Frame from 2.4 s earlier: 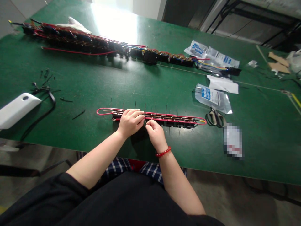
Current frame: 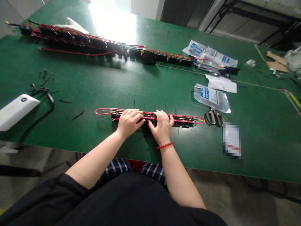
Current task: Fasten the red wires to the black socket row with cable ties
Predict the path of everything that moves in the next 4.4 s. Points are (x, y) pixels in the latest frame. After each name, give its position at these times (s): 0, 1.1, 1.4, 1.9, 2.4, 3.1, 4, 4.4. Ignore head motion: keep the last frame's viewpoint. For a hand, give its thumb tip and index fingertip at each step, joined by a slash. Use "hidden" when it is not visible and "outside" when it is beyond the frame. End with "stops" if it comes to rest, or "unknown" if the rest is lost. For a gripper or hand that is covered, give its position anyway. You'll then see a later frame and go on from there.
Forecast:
left hand: (144, 119)/(143, 118) (127, 118)/(131, 116) (127, 118)/(131, 116) (126, 117)/(131, 116) (127, 117)/(131, 116) (133, 120)/(131, 120) (132, 121)/(133, 113) (122, 124)/(117, 120)
right hand: (149, 120)/(153, 113) (161, 118)/(158, 112) (161, 118)/(159, 112) (161, 118)/(158, 113) (151, 117)/(158, 114) (145, 119)/(151, 110) stops

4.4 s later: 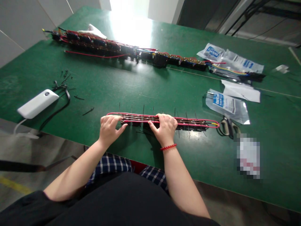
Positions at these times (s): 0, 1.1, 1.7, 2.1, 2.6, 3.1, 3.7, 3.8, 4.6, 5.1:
red wire with ring terminal: (144, 122) (144, 124) (144, 123) (144, 123) (144, 124) (143, 124) (143, 124) (143, 124) (143, 129) (143, 127)
left hand: (126, 123)/(122, 119) (127, 123)/(124, 124) (127, 124)/(124, 125) (130, 127)/(126, 120) (129, 125)/(128, 120) (128, 125)/(129, 121) (129, 125)/(129, 126) (130, 128)/(128, 129) (133, 137)/(132, 137) (138, 132)/(139, 126)

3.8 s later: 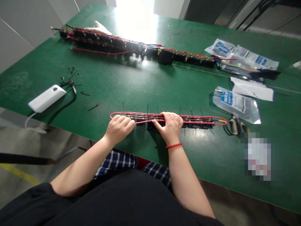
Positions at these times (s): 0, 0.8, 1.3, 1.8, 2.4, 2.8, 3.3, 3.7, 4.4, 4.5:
left hand: (134, 124)/(132, 126) (137, 134)/(136, 133) (142, 129)/(144, 123) (144, 131)/(148, 123) (146, 131)/(150, 121) (144, 126)/(150, 121) (139, 133)/(147, 125) (138, 128)/(146, 126) (133, 127)/(133, 129) (132, 130)/(131, 131)

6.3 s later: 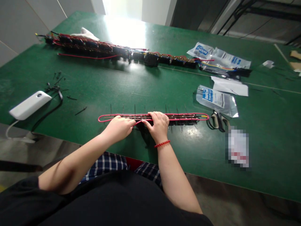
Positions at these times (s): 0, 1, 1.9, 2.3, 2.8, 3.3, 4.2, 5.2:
left hand: (132, 125)/(133, 126) (131, 119)/(131, 118) (132, 120)/(131, 116) (132, 120)/(131, 116) (132, 120)/(131, 116) (131, 121)/(129, 118) (130, 121)/(128, 118) (130, 122)/(130, 115)
right hand: (143, 119)/(148, 113) (142, 120)/(148, 114) (143, 119)/(148, 114) (143, 119)/(148, 114) (143, 119)/(148, 114) (143, 119)/(147, 114) (142, 119)/(146, 113) (149, 133)/(147, 133)

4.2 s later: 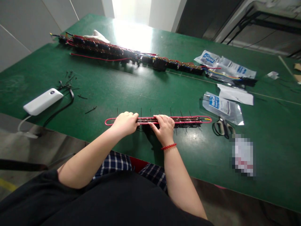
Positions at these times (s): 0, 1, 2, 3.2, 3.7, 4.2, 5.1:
black cable tie: hidden (153, 134) (158, 137) (153, 117) (153, 114) (149, 114) (138, 114)
right hand: (149, 122)/(154, 116) (156, 136)/(154, 135) (160, 139)/(159, 140) (152, 117)/(154, 117) (155, 115)/(154, 112) (151, 114)/(148, 111) (139, 114)/(139, 113)

